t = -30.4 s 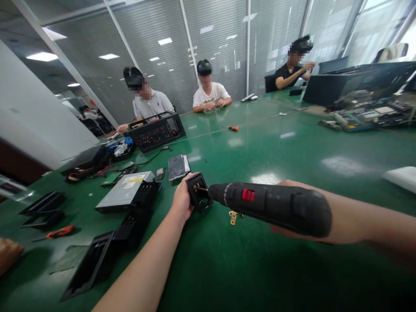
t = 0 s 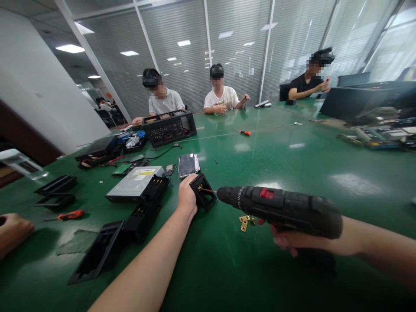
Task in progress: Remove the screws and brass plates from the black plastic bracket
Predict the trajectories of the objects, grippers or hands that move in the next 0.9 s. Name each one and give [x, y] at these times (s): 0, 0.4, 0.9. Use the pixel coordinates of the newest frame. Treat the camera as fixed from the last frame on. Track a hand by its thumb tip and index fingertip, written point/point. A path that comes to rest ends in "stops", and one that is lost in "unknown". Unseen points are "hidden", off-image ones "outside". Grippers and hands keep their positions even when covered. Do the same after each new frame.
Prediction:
black cordless drill: [280, 208] [274, 201] [291, 216]
right hand: [279, 245]/[273, 242] [272, 232]/[262, 226] [282, 246]/[272, 236]

